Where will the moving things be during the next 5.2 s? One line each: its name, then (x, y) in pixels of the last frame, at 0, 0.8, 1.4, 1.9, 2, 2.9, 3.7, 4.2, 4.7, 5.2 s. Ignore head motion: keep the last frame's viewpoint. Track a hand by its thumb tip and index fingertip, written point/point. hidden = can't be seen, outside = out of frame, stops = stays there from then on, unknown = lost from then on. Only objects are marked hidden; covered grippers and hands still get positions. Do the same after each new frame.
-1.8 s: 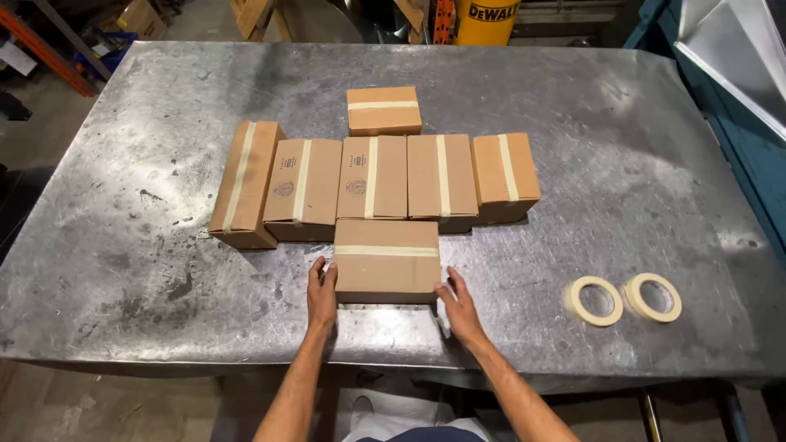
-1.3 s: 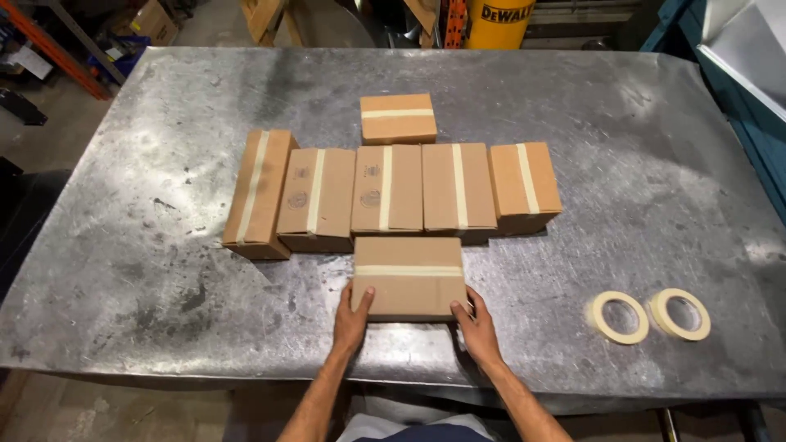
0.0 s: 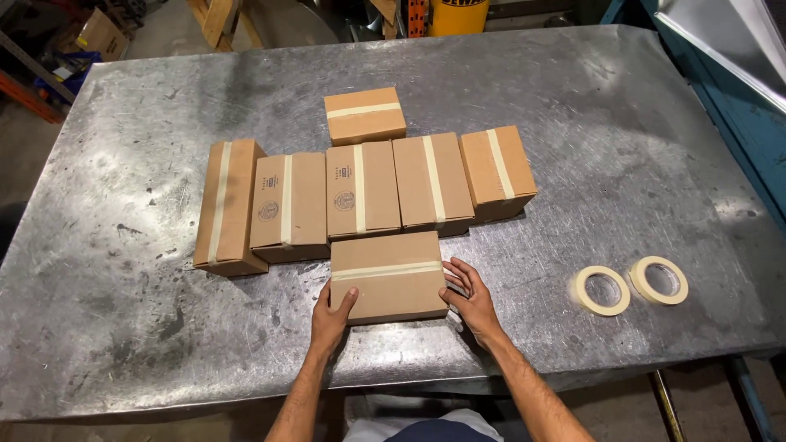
strip of masking tape: (387, 270) (387, 270) (387, 270) (387, 270) (387, 270) (391, 267) (395, 266) (403, 269) stops
left hand: (362, 289)/(339, 279) (348, 291)/(340, 280) (339, 292)/(327, 283) (342, 292)/(329, 281) (339, 292)/(334, 280) (334, 291)/(333, 284) (339, 289)/(335, 281) (349, 290)/(342, 279) (352, 290)/(342, 280) (359, 293)/(335, 279)
right hand: (440, 291)/(454, 259) (456, 284)/(452, 262) (446, 283)/(439, 268) (444, 286)/(438, 262) (443, 286)/(438, 267) (442, 265)/(439, 262) (446, 265)/(443, 261) (456, 267)/(453, 271) (454, 266)/(458, 252) (467, 269)/(472, 256)

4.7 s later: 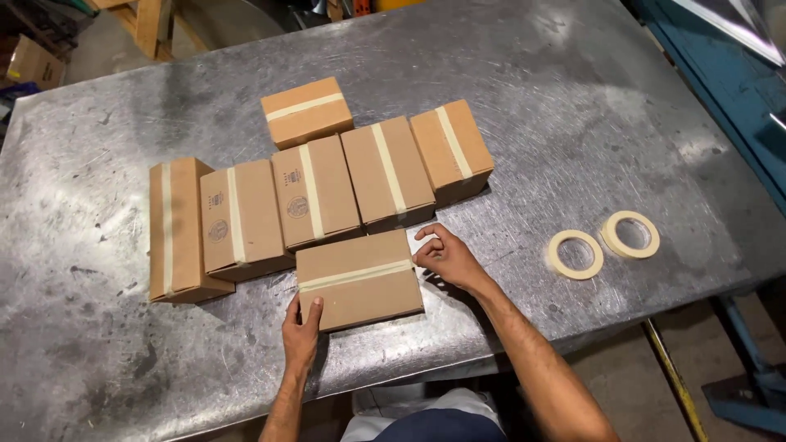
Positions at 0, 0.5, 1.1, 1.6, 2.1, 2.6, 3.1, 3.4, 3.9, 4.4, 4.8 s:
strip of masking tape: (356, 275) (353, 280) (341, 281) (270, 310) (160, 340) (80, 356) outside outside (477, 405) (530, 353) (520, 354)
left hand: (317, 300)/(307, 289) (322, 303)/(298, 291) (331, 305)/(305, 299) (340, 307)/(306, 301) (340, 308)/(309, 309) (344, 306)/(319, 317) (332, 309)/(314, 320) (332, 309)/(312, 319) (330, 311)/(311, 320) (336, 308)/(312, 318) (336, 308)/(313, 318)
right hand: (415, 259)/(418, 243) (430, 259)/(433, 244) (417, 253)/(423, 237) (347, 258)/(347, 229) (279, 252)/(274, 223) (192, 252)/(182, 221) (75, 209)/(59, 190) (228, 163)/(218, 124) (570, 331)/(549, 298) (549, 323)/(537, 306) (534, 312)/(521, 293)

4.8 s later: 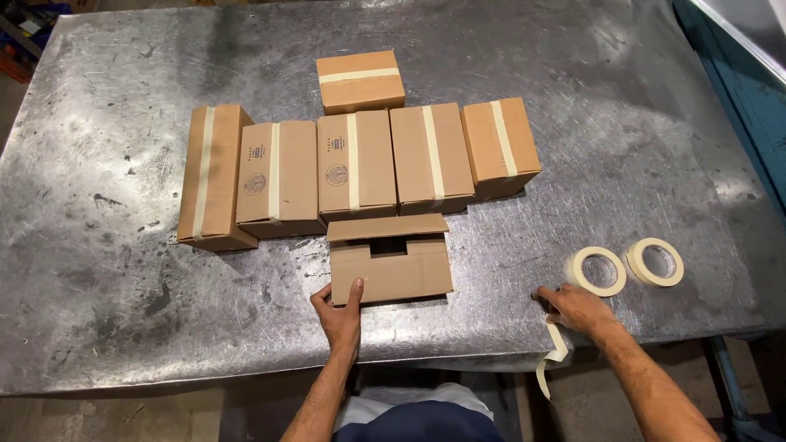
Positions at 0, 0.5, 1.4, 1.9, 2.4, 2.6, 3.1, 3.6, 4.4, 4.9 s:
brown cardboard box: (389, 260) (391, 261) (391, 270) (386, 261) (389, 262) (388, 260) (388, 269) (387, 275) stops
left hand: (363, 281)/(336, 287) (361, 281)/(331, 283) (318, 294)/(346, 299) (380, 269)/(348, 247) (301, 270)/(299, 249) (311, 269)/(293, 244) (329, 219)/(334, 220) (331, 214)/(327, 219) (325, 255)/(325, 237) (345, 271)/(332, 240)
right hand: (550, 320)/(541, 300) (488, 286)/(489, 268) (454, 281)/(448, 275) (397, 271)/(427, 231) (475, 257)/(473, 230) (466, 257)/(484, 236) (435, 308)/(438, 257) (428, 328)/(449, 259) (431, 329)/(448, 271) (431, 328)/(451, 270)

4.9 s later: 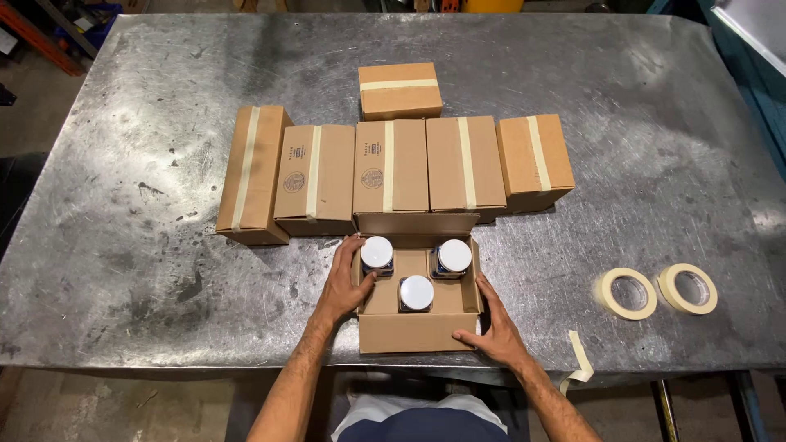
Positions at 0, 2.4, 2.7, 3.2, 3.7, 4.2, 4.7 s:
white-lidded jar with blue label: (377, 255) (248, 262) stops
left hand: (374, 271)/(364, 240) (261, 275)/(228, 244) (265, 257)/(254, 248) (367, 248)/(364, 212) (369, 244)/(366, 216) (369, 257)/(367, 230) (413, 313)/(418, 266)
right hand: (455, 334)/(478, 278) (454, 335)/(485, 276) (460, 335)/(486, 273) (457, 335)/(482, 275) (455, 341)/(473, 283) (455, 340)/(469, 295) (457, 340)/(468, 294)

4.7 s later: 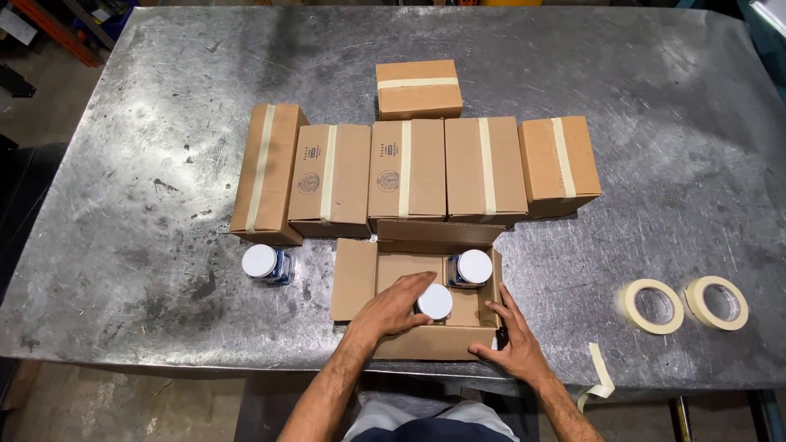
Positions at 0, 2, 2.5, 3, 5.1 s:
white-lidded jar with blue label: (434, 303) (256, 296) (256, 288) stops
white-lidded jar with blue label: (472, 269) (472, 269) (472, 269) (468, 268) (208, 238)
left hand: (428, 321)/(434, 273) (270, 307)/(234, 291) (257, 292)/(207, 283) (460, 287)/(454, 250) (217, 238)/(174, 233)

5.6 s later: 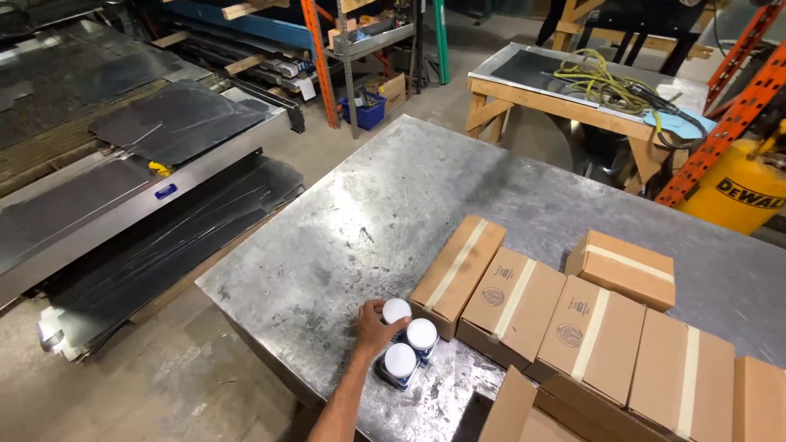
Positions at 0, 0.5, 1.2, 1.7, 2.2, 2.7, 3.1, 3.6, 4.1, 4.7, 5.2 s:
left hand: (411, 324)/(382, 306) (392, 307)/(381, 295) (516, 405)/(507, 388) (505, 383)/(510, 403) (541, 421)/(545, 394) outside/(572, 412) outside/(539, 431) outside/(540, 410) outside/(549, 405) outside/(544, 403) outside/(550, 409)

